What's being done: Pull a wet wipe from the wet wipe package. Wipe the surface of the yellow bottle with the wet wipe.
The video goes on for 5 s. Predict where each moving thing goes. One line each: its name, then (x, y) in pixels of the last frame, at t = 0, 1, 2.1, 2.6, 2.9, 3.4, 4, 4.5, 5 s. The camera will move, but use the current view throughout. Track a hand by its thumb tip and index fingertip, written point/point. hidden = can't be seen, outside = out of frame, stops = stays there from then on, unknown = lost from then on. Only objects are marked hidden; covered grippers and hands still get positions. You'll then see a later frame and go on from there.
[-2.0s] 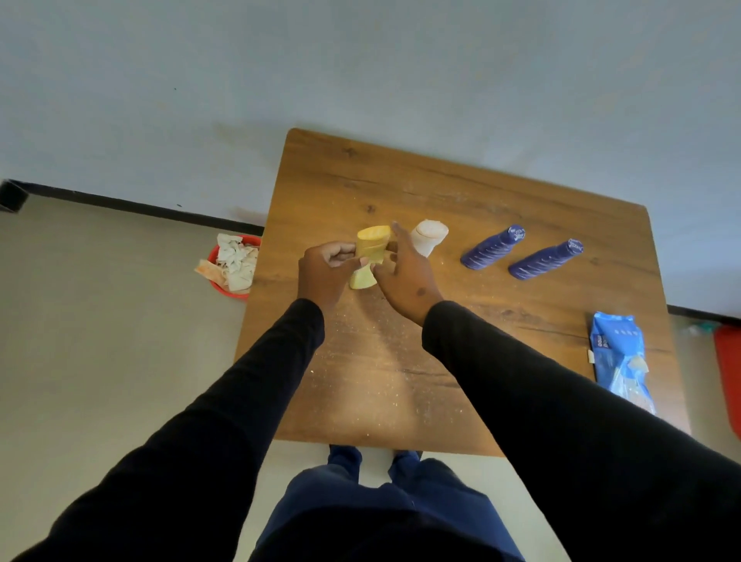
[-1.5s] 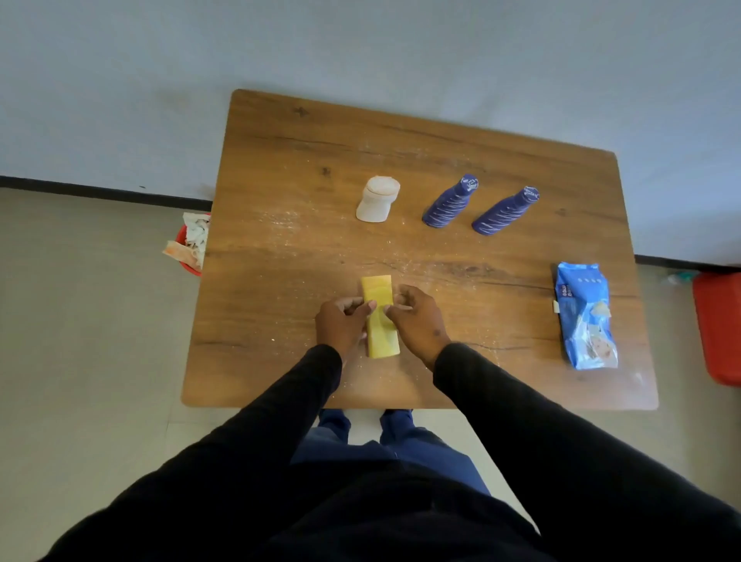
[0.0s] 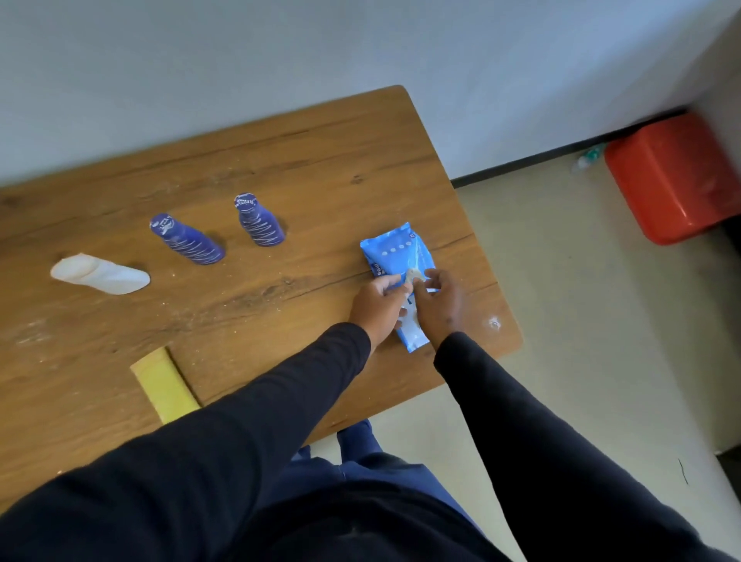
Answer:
white wet wipe: (413, 279) (384, 290) (176, 365) (126, 391) (110, 394) (68, 406) (65, 391) (83, 391) (183, 367)
left hand: (407, 283)/(402, 276) (353, 310)/(364, 305) (115, 326)/(141, 327) (72, 370)/(102, 373) (61, 384)/(78, 387) (36, 388)/(41, 391) (21, 391)/(28, 385) (53, 383)/(69, 384) (120, 393)/(119, 393)
right hand: (414, 276)/(423, 272) (368, 313)/(360, 316) (176, 352)/(175, 354) (125, 374)/(133, 397) (108, 386)/(124, 395) (40, 379)/(51, 406) (45, 383)/(54, 378) (54, 387)/(51, 387) (186, 369)/(176, 360)

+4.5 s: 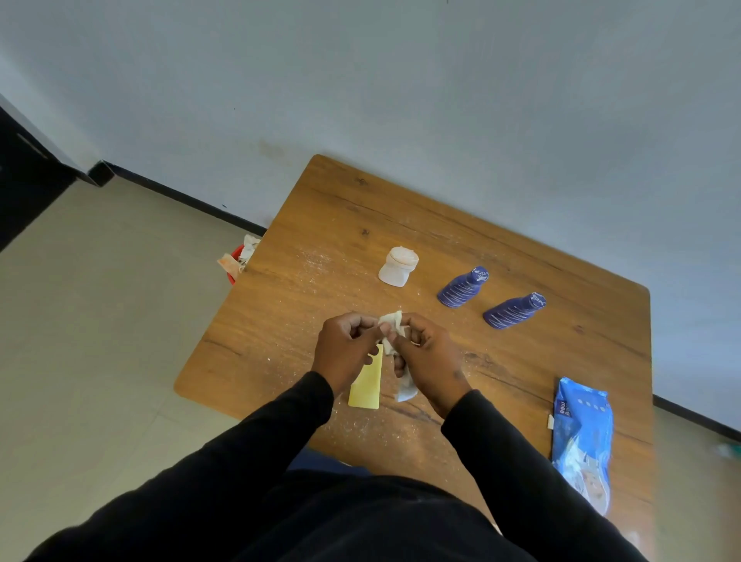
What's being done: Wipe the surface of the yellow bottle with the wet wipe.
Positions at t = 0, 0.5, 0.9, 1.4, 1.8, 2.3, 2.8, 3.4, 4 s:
yellow lotion bottle: (368, 374) (368, 374) (367, 366) (379, 231) (355, 166) (316, 179) (313, 186) (325, 201) (323, 190)
white wet wipe: (395, 342) (402, 363) (382, 372) (427, 229) (424, 125) (398, 83) (332, 106) (327, 91) (386, 100)
left hand: (384, 323)/(382, 329) (357, 347)/(348, 344) (368, 355)/(358, 350) (375, 209)/(386, 194) (350, 93)/(409, 144) (319, 95)/(396, 153) (318, 103)/(384, 159) (327, 118)/(395, 176) (313, 102)/(395, 177)
right hand: (391, 328)/(384, 325) (403, 366)/(400, 354) (378, 380)/(381, 349) (441, 223)/(415, 201) (461, 145)/(434, 101) (396, 109)/(384, 93) (368, 123)/(342, 89) (358, 99)/(328, 76) (415, 107)/(391, 73)

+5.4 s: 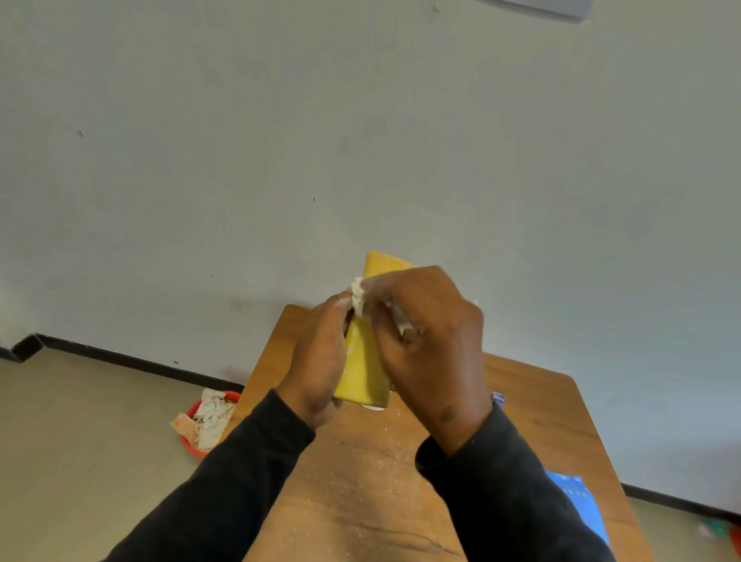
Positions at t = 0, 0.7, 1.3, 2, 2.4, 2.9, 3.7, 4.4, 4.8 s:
yellow lotion bottle: (366, 336) (374, 333) (363, 335) (370, 352) (374, 357) (395, 356) (493, 338) (541, 346) (547, 343)
white wet wipe: (364, 298) (389, 289) (389, 323) (385, 351) (400, 335) (417, 343) (539, 353) (592, 347) (585, 383)
left hand: (352, 289)/(388, 313) (355, 286)/(396, 313) (348, 289)/(403, 320) (358, 297)/(406, 326) (362, 306)/(415, 335) (381, 305)/(435, 339) (490, 295)/(534, 319) (536, 311)/(570, 327) (541, 309)/(584, 330)
right hand: (381, 297)/(374, 298) (408, 295)/(397, 286) (403, 320)/(400, 320) (383, 351)/(380, 339) (404, 335)/(405, 326) (421, 342)/(419, 334) (540, 350)/(557, 344) (588, 342)/(602, 336) (574, 384)/(594, 379)

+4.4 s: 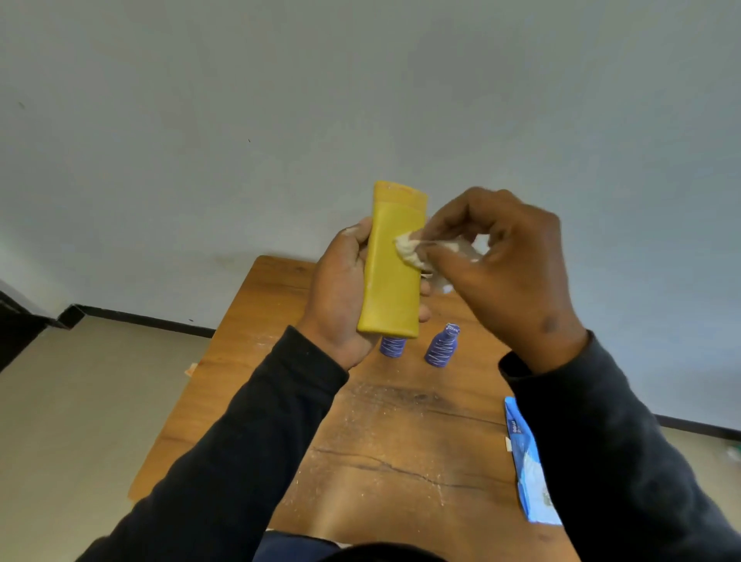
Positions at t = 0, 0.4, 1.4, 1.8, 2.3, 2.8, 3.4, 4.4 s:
yellow lotion bottle: (394, 261) (389, 255) (380, 257) (381, 257) (369, 249) (387, 251) (387, 252) (374, 259)
white wet wipe: (419, 253) (393, 291) (395, 289) (400, 299) (407, 306) (410, 264) (392, 273) (387, 270)
left hand: (382, 221)/(428, 236) (383, 218)/(428, 236) (368, 216)/(410, 240) (368, 220)/(425, 239) (352, 219)/(400, 221) (369, 215)/(421, 222) (363, 208)/(421, 218) (347, 211)/(399, 227)
right hand: (421, 248)/(423, 238) (391, 294)/(393, 285) (397, 282)/(406, 274) (403, 296)/(418, 285) (411, 300)/(423, 291) (407, 264)/(422, 254) (412, 274)/(408, 272) (406, 267)/(393, 263)

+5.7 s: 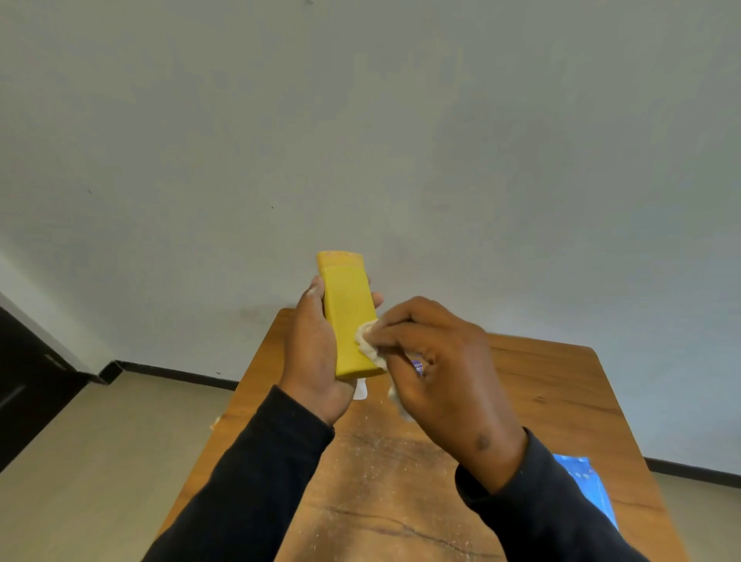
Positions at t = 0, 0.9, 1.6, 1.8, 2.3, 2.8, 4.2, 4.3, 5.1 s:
yellow lotion bottle: (348, 314) (386, 366) (351, 339) (371, 348) (379, 364) (382, 358) (364, 331) (365, 336) (286, 286)
white wet wipe: (370, 343) (440, 326) (391, 413) (388, 388) (379, 299) (399, 313) (373, 317) (371, 298) (295, 239)
left hand: (322, 274)/(372, 279) (384, 310)/(407, 335) (336, 284)/(364, 294) (365, 284)/(400, 316) (368, 291)/(414, 304) (355, 292)/(424, 323) (332, 275)/(384, 295) (336, 277)/(383, 295) (255, 239)/(306, 245)
right hand: (382, 344)/(368, 339) (456, 298)/(451, 282) (399, 388)/(381, 387) (394, 375)/(377, 370) (380, 307)/(368, 300) (411, 316)/(404, 315) (389, 309)/(367, 304) (384, 289)/(366, 289) (301, 244)/(287, 237)

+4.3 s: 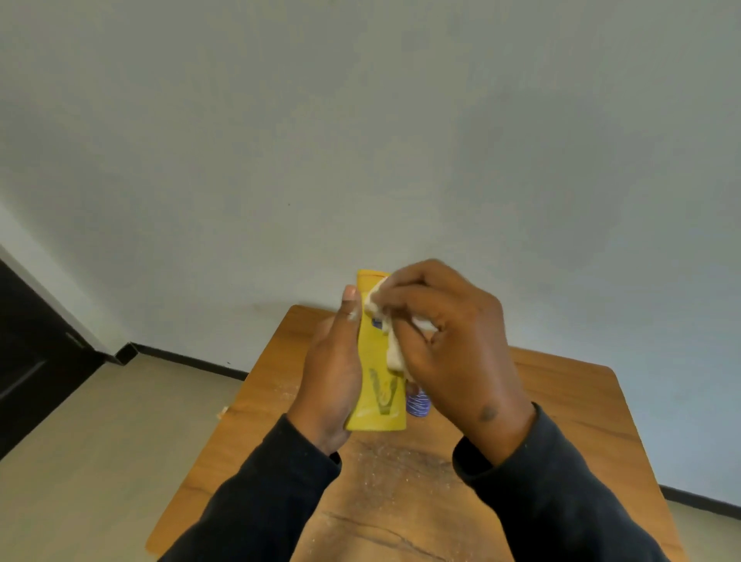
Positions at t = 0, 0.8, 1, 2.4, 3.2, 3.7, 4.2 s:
yellow lotion bottle: (376, 351) (297, 293) (292, 283) (230, 295) (225, 308) (227, 295) (216, 292)
white wet wipe: (384, 313) (310, 245) (274, 278) (202, 320) (225, 313) (218, 358) (236, 353)
left hand: (350, 288)/(397, 309) (269, 242)/(321, 252) (255, 235)/(313, 250) (192, 252)/(248, 267) (176, 265)/(239, 270) (175, 259)/(237, 263) (164, 259)/(222, 257)
right hand: (399, 305)/(380, 303) (316, 250)/(301, 243) (280, 277)/(264, 271) (221, 316)/(200, 322) (242, 311)/(224, 314) (218, 349)/(194, 354) (250, 319)/(224, 320)

